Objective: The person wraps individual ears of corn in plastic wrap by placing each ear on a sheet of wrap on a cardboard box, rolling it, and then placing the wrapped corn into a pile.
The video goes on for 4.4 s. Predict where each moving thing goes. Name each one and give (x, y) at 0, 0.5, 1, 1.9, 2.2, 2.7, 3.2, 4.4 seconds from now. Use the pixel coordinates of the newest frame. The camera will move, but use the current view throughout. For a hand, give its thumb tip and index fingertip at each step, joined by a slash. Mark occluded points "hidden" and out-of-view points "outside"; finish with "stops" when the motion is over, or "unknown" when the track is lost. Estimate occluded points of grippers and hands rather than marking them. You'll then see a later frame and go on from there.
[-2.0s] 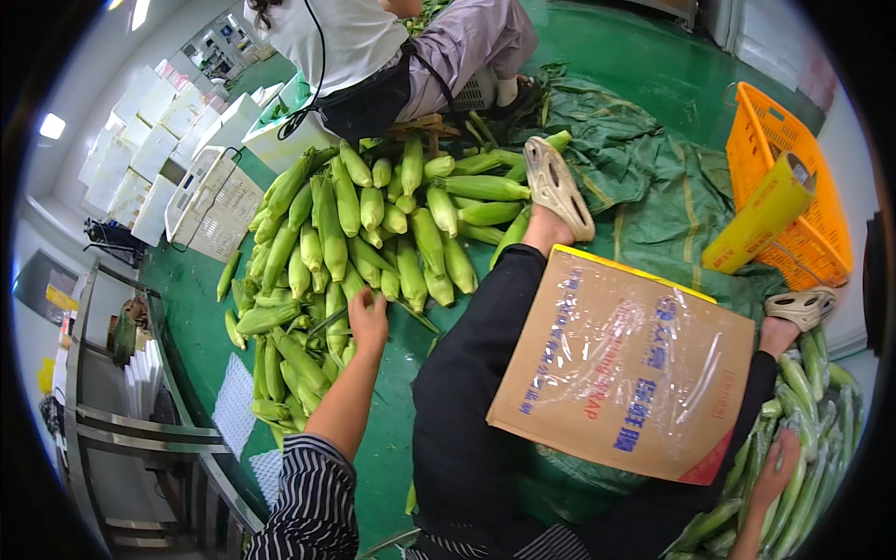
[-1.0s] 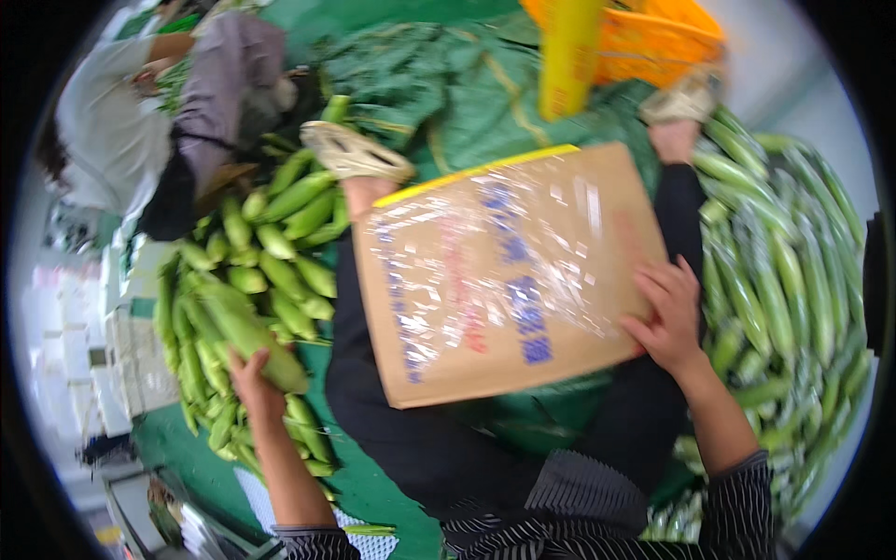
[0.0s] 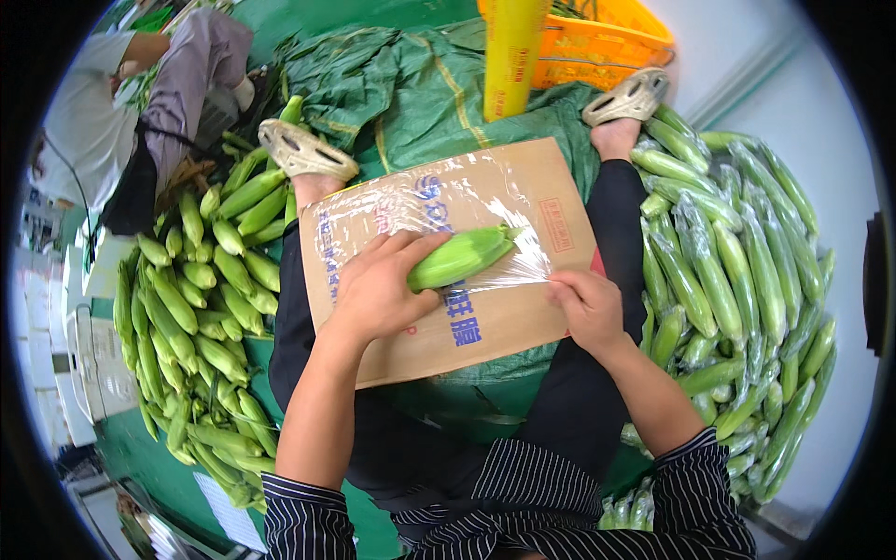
ear of corn: (454, 260) (416, 255) (443, 333) (450, 279) (469, 344) (446, 496) (524, 320) (726, 171)
left hand: (429, 295)/(442, 234) (379, 329)/(338, 271) (396, 338)/(395, 314) (413, 293)/(417, 256) (432, 370)/(434, 336) (433, 515)/(442, 483) (521, 454)/(513, 425) (251, 348)/(246, 349)
right hand: (550, 288)/(549, 281) (465, 272)/(450, 214) (473, 356)/(457, 305) (419, 251)/(426, 232) (420, 254)/(408, 197) (475, 508)/(472, 475) (512, 379)/(483, 334) (728, 168)/(736, 147)

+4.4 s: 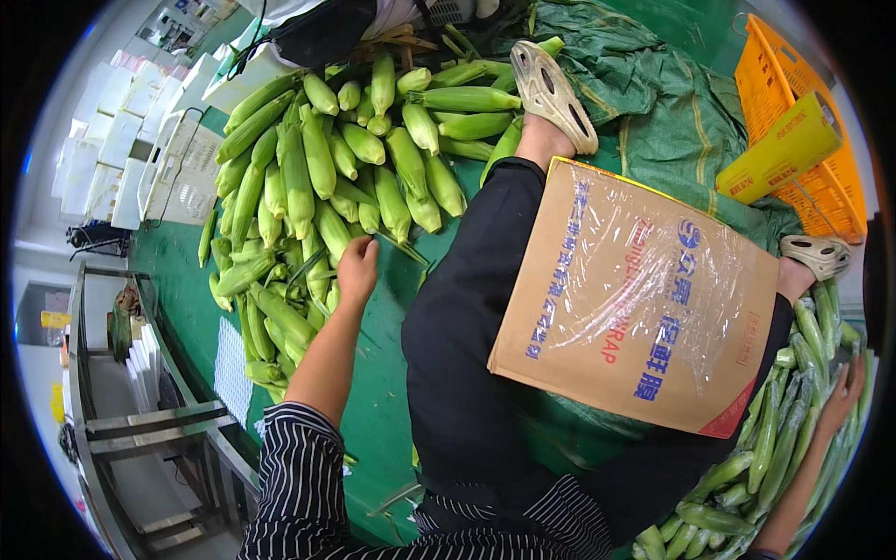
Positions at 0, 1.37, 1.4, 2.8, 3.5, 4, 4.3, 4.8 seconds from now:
ear of corn: (335, 235) (707, 314) (703, 308) (673, 234) (582, 509) (594, 534) (758, 475) (845, 343)
left hand: (376, 244)/(367, 241) (616, 303)/(669, 262) (617, 302)/(670, 259) (679, 265)/(702, 234) (536, 491)/(560, 470) (521, 513)/(521, 503) (612, 534)/(628, 535) (361, 281)/(348, 264)
right hand: (847, 372)/(860, 359) (715, 324)/(729, 297) (699, 313)/(721, 279) (693, 272)/(711, 220) (632, 289)/(646, 231) (543, 513)/(560, 472) (696, 465)/(675, 413) (819, 367)/(835, 345)

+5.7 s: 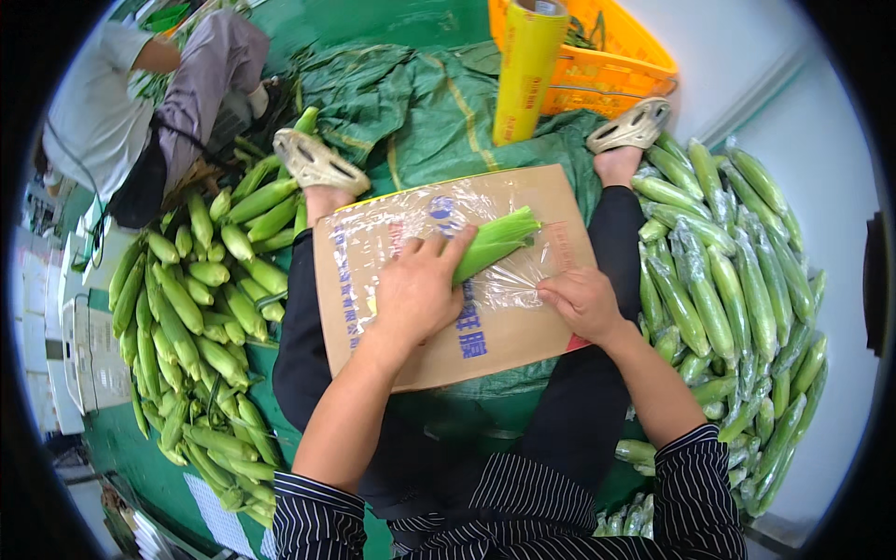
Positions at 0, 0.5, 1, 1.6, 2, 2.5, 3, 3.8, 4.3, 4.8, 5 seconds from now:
ear of corn: (473, 253) (444, 245) (456, 360) (394, 227) (468, 327) (472, 495) (523, 386) hidden hidden hidden hidden
ear of corn: hidden hidden hidden hidden hidden hidden hidden (302, 310) (215, 324) (480, 263) (457, 265)
left hand: (456, 288)/(466, 219) (413, 291)/(361, 231) (398, 362)/(391, 344) (411, 263)/(414, 220) (442, 357)/(433, 315) (453, 520)/(469, 474) (427, 444)/(412, 415) (310, 331)/(297, 329) (253, 367)/(229, 332) (448, 293)/(452, 239) (443, 302)/(441, 248)
right hand: (541, 295)/(540, 286) (484, 269)/(482, 212) (493, 382)/(473, 338) (423, 255)/(426, 204) (428, 269)/(419, 226) (498, 518)/(460, 462) (522, 371)/(493, 362) unknown

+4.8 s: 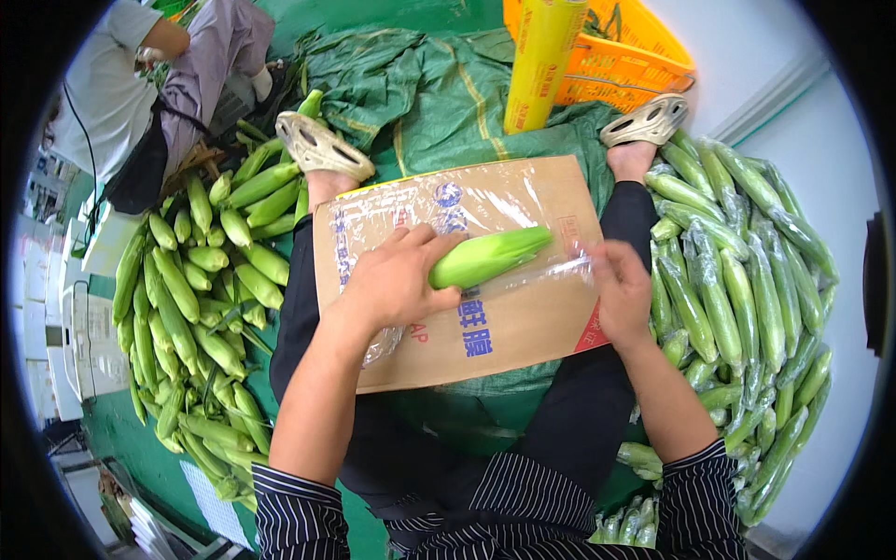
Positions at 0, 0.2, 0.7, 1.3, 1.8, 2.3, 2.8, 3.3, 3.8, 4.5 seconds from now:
ear of corn: (483, 259) (458, 259) (438, 280) (446, 229) (475, 323) (516, 437) (438, 485) (589, 362) (733, 509) (737, 514)
left hand: (449, 290)/(455, 233) (444, 298)/(442, 241) (341, 331)/(340, 320) (441, 191)/(423, 159) (452, 325)/(456, 293) (482, 459)/(492, 419) (391, 492)/(390, 471) (522, 465)/(539, 455) (481, 426)/(484, 416) (415, 393)/(399, 372)
right hand: (585, 255)/(579, 249) (493, 257)/(499, 226) (488, 312)/(496, 263) (445, 263)/(459, 202) (462, 304)/(473, 282) (434, 284)/(424, 233) (472, 499)/(477, 464) (571, 427)/(571, 386) (720, 533)/(748, 521) (684, 368)/(699, 343)

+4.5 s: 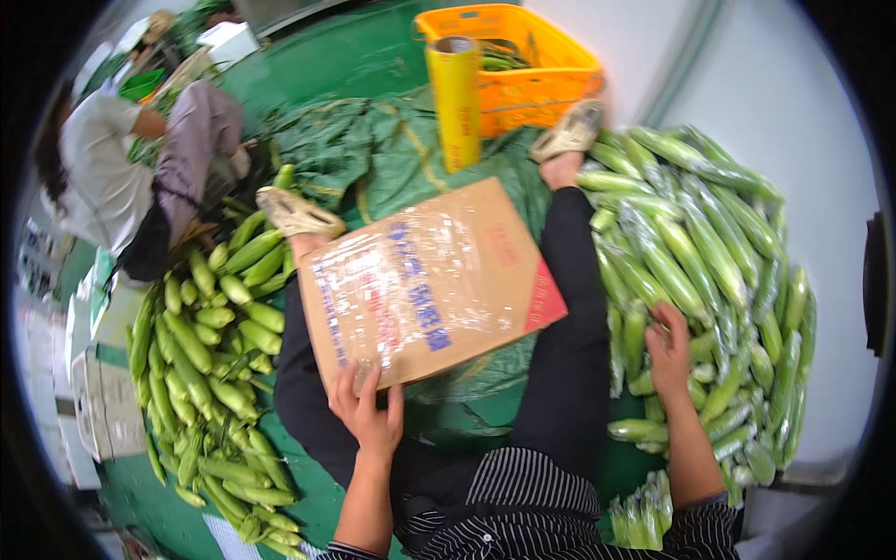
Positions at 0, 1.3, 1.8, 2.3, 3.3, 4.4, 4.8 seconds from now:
printed cardboard box: (427, 287) (408, 293) (411, 288) (418, 290) (416, 294) (407, 293) (403, 300)
left hand: (407, 394)/(389, 374) (371, 411)/(368, 397) (386, 409)/(387, 387) (403, 411)/(402, 389) (403, 417)/(402, 398) (396, 418)/(394, 401) (327, 522)/(318, 519)
right hand: (654, 334)/(664, 308) (487, 305)/(483, 277) (449, 337)/(451, 310) (578, 200)/(596, 200) (588, 265)/(575, 253) (547, 276)/(534, 271) (568, 269)/(557, 270)

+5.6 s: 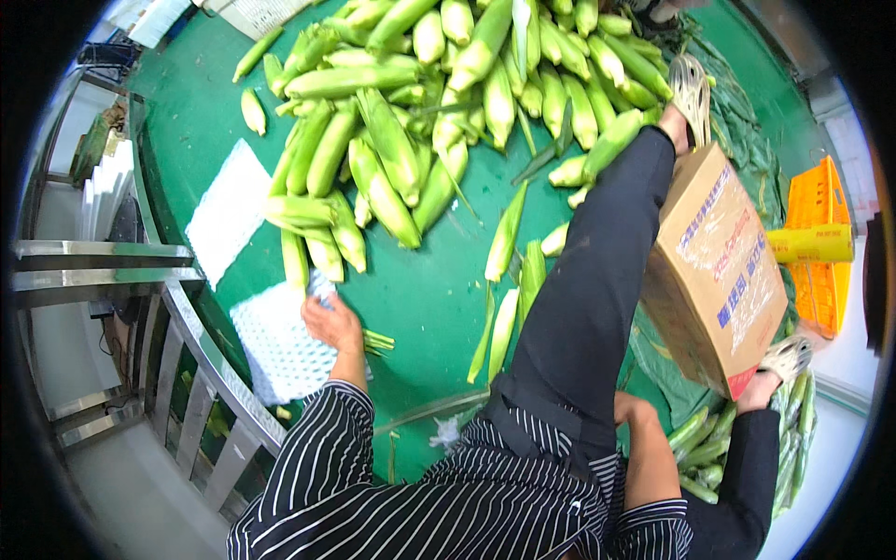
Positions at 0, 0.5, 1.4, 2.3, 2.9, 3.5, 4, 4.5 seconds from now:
printed cardboard box: (714, 269) (714, 269) (714, 269) (714, 269) (714, 269) (713, 255) (675, 254) (683, 284)
yellow roll of plastic wrap: hidden hidden hidden hidden hidden (753, 212) (702, 205) (729, 242)
left hand: (323, 298)/(307, 302) (309, 300)/(285, 323) (327, 290)/(298, 287) (588, 233)/(599, 186) (631, 247)/(655, 216) (621, 294)/(668, 259) (625, 290)/(663, 268) (602, 274)/(653, 255)
right hand: (583, 418)/(582, 409) (586, 375)/(592, 371) (512, 326)/(516, 325) (579, 282)/(579, 282) (603, 285)/(601, 283) (762, 270)/(769, 266) (719, 256)/(719, 254) (749, 303)/(747, 306)

